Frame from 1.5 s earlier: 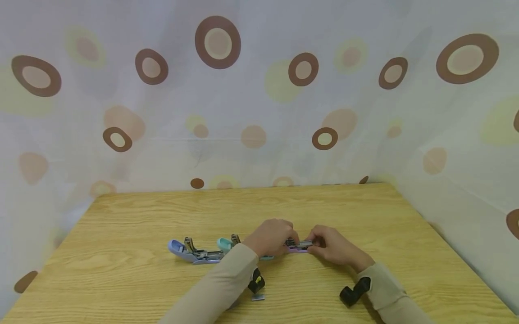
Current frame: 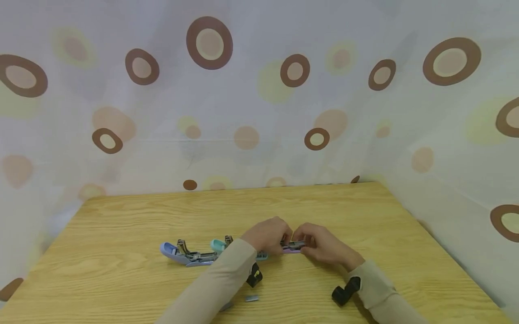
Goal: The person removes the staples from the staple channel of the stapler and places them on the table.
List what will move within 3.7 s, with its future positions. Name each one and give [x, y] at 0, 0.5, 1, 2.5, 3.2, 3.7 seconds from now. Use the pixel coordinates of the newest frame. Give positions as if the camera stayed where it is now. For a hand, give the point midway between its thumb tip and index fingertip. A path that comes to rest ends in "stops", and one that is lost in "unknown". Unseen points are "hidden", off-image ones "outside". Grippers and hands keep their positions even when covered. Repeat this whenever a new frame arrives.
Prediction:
small silver strip of staples: [298, 244] hidden hidden hidden [279, 278] [274, 282]
right hand: [301, 242] [303, 242] [303, 244] [299, 245] [284, 274] [279, 279]

